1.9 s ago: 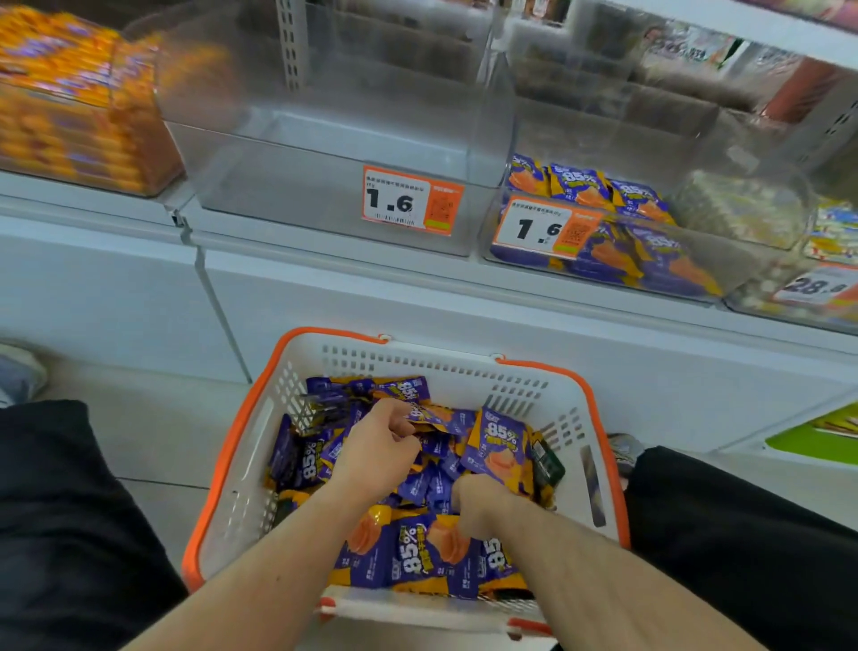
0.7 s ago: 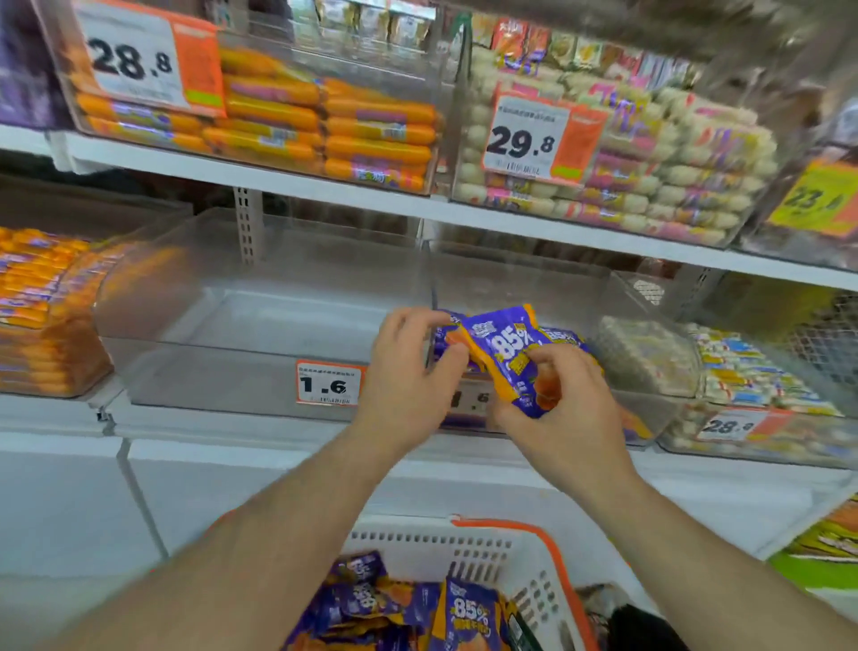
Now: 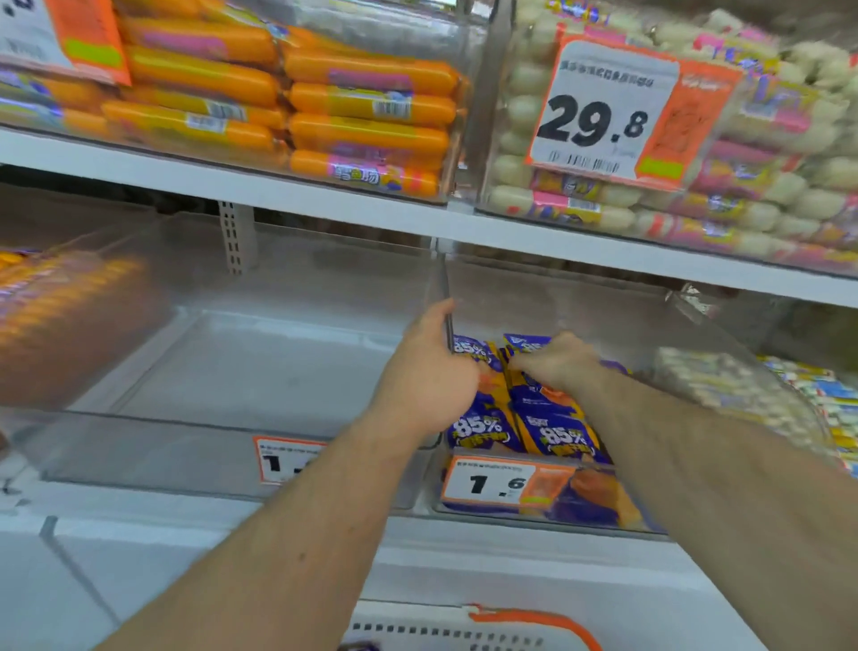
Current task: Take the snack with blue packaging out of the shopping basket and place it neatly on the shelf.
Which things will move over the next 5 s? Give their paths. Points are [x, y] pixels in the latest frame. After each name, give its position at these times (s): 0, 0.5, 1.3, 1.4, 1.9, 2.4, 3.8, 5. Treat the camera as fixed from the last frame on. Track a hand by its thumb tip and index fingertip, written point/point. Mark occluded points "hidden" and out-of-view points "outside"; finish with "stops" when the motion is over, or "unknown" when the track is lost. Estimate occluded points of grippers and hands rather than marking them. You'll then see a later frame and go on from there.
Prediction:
blue and orange snack packet: outside outside outside outside outside outside [606, 378] [603, 379]
left hand: [475, 365]/[460, 300] [469, 368]/[458, 298] [479, 348]/[466, 297] [483, 383]/[480, 330] outside outside [585, 351]/[635, 404] [565, 367]/[545, 375]
right hand: [505, 361]/[539, 376] [491, 384]/[541, 368] [538, 341]/[547, 347] [551, 343]/[545, 354] outside outside [583, 452]/[634, 375] [612, 376]/[614, 377]

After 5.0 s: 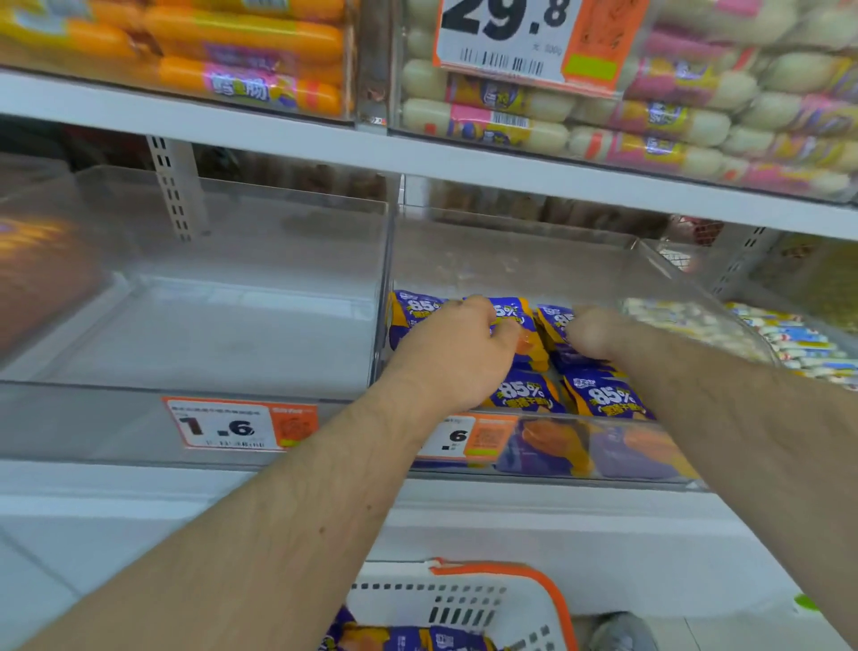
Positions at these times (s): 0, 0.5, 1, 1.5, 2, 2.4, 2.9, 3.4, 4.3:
blue and orange snack packet: outside outside outside outside outside outside [509, 299] [441, 361] [445, 386]
left hand: [510, 315]/[494, 326] [443, 527]/[466, 486] outside outside outside [302, 650]/[331, 584] [379, 397]/[386, 327] [378, 412]/[382, 319] outside/[319, 547]
right hand: [573, 328]/[576, 330] [496, 444]/[479, 452] outside outside outside [374, 609]/[368, 602] [552, 304]/[549, 270] [442, 372]/[456, 346] [393, 538]/[390, 529]

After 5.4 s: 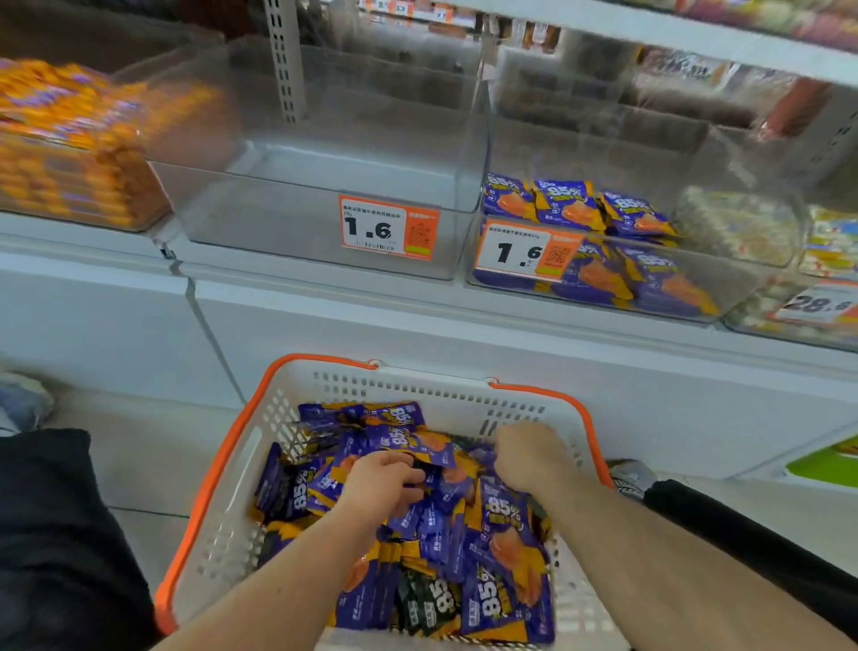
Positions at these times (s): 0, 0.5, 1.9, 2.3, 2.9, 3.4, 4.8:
blue and orange snack packet: [476, 474] [431, 394] hidden [587, 260] [594, 269] stops
blue and orange snack packet: [508, 529] [508, 529] [508, 529] [508, 529] [508, 529] [498, 540] [671, 173]
left hand: [406, 473]/[413, 465] [415, 387]/[418, 370] [479, 240]/[481, 219] [477, 257]/[484, 222] [438, 479]/[452, 463] [422, 483]/[435, 474] [550, 304]/[552, 247]
right hand: [508, 450]/[504, 458] [481, 438]/[436, 392] unknown

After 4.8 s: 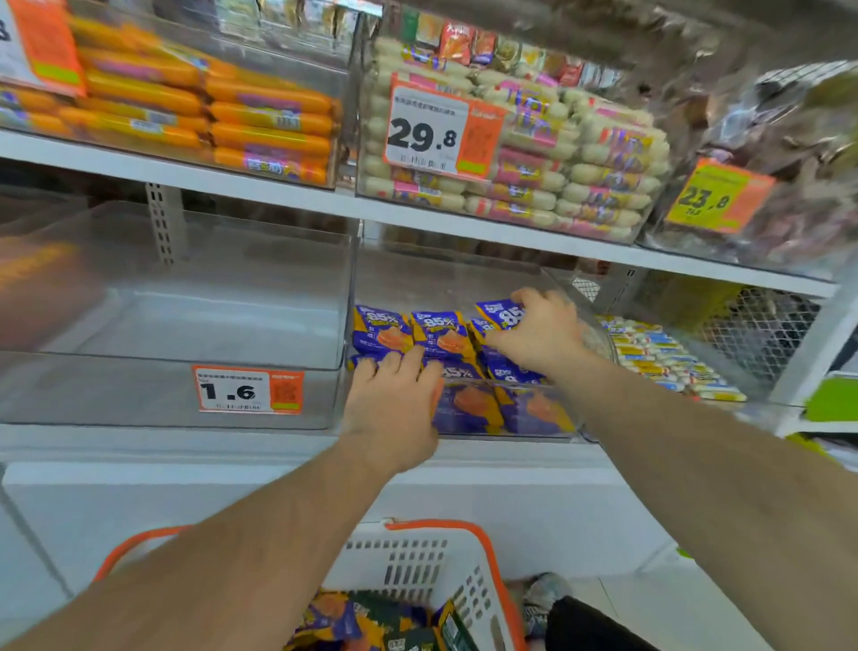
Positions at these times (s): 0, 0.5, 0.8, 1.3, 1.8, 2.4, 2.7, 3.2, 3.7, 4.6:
blue and orange snack packet: [503, 326] [516, 358] [523, 375] [535, 402] stops
blue and orange snack packet: hidden hidden hidden outside outside outside [330, 606] [315, 440] [403, 303] [380, 319]
left hand: [426, 443]/[423, 385] [433, 407]/[432, 362] [437, 403]/[434, 358] [415, 486]/[416, 409] outside/[336, 637] outside/[311, 642] [322, 602]/[328, 581] [342, 449]/[355, 422] [364, 318]/[367, 291] [365, 316]/[362, 278]

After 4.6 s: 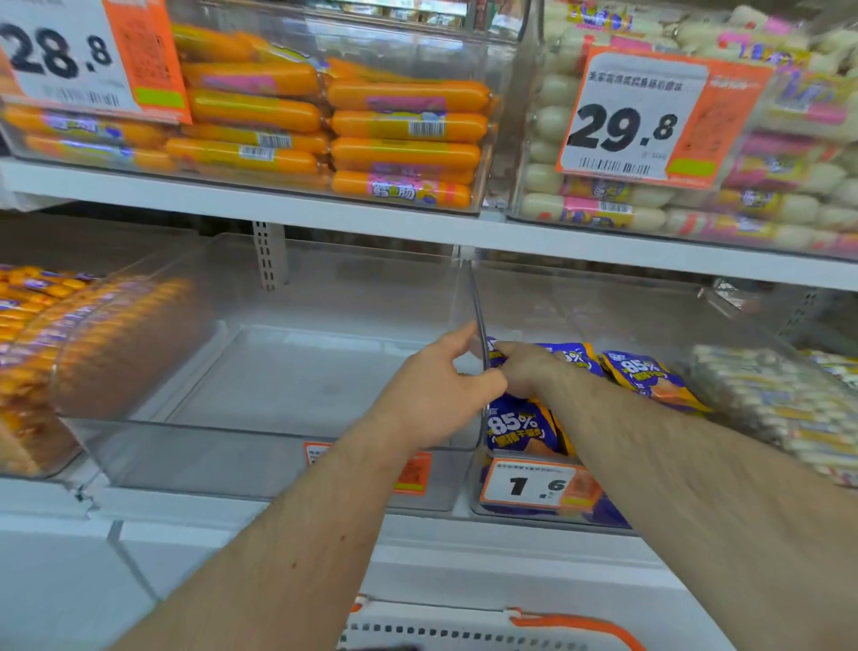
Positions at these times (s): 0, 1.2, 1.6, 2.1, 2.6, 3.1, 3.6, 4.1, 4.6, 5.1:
blue and orange snack packet: outside outside outside outside outside [623, 479] [589, 365] [566, 365] [577, 371] [577, 371]
left hand: [509, 376]/[491, 317] outside outside outside outside [508, 438]/[532, 451] [508, 376]/[494, 320] [514, 368]/[500, 312] [521, 368]/[507, 315] outside/[512, 630]
right hand: [488, 376]/[500, 344] outside outside outside outside/[528, 627] [570, 542]/[628, 465] [561, 375]/[602, 371] [525, 372]/[570, 382] [558, 327]/[571, 334] [542, 611]/outside

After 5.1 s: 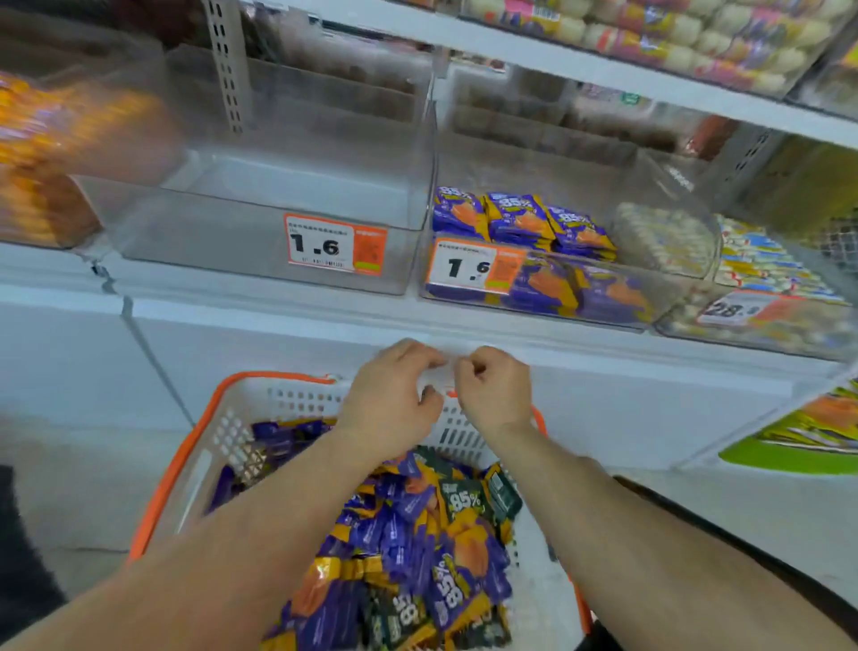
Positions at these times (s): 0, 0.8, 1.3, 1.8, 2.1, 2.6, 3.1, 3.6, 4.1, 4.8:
blue and orange snack packet: [464, 570] [473, 585] [437, 470] [436, 400] [514, 250] [631, 161] [570, 213] [569, 218] [586, 229] [586, 229]
left hand: [431, 386]/[441, 359] [407, 473]/[415, 453] [392, 465]/[392, 486] [394, 355]/[395, 359] [471, 272]/[487, 251] [543, 164]/[552, 168] [506, 217]/[495, 221] [518, 214]/[506, 227] [525, 273]/[533, 261] [417, 442]/[430, 439]
right hand: [464, 359]/[469, 385] [470, 555]/[467, 538] [452, 439]/[447, 437] [472, 370]/[471, 378] [478, 296]/[529, 238] [587, 194]/[618, 179] [552, 220]/[572, 221] [569, 210]/[569, 223] [544, 234]/[545, 273] [454, 546]/[464, 537]

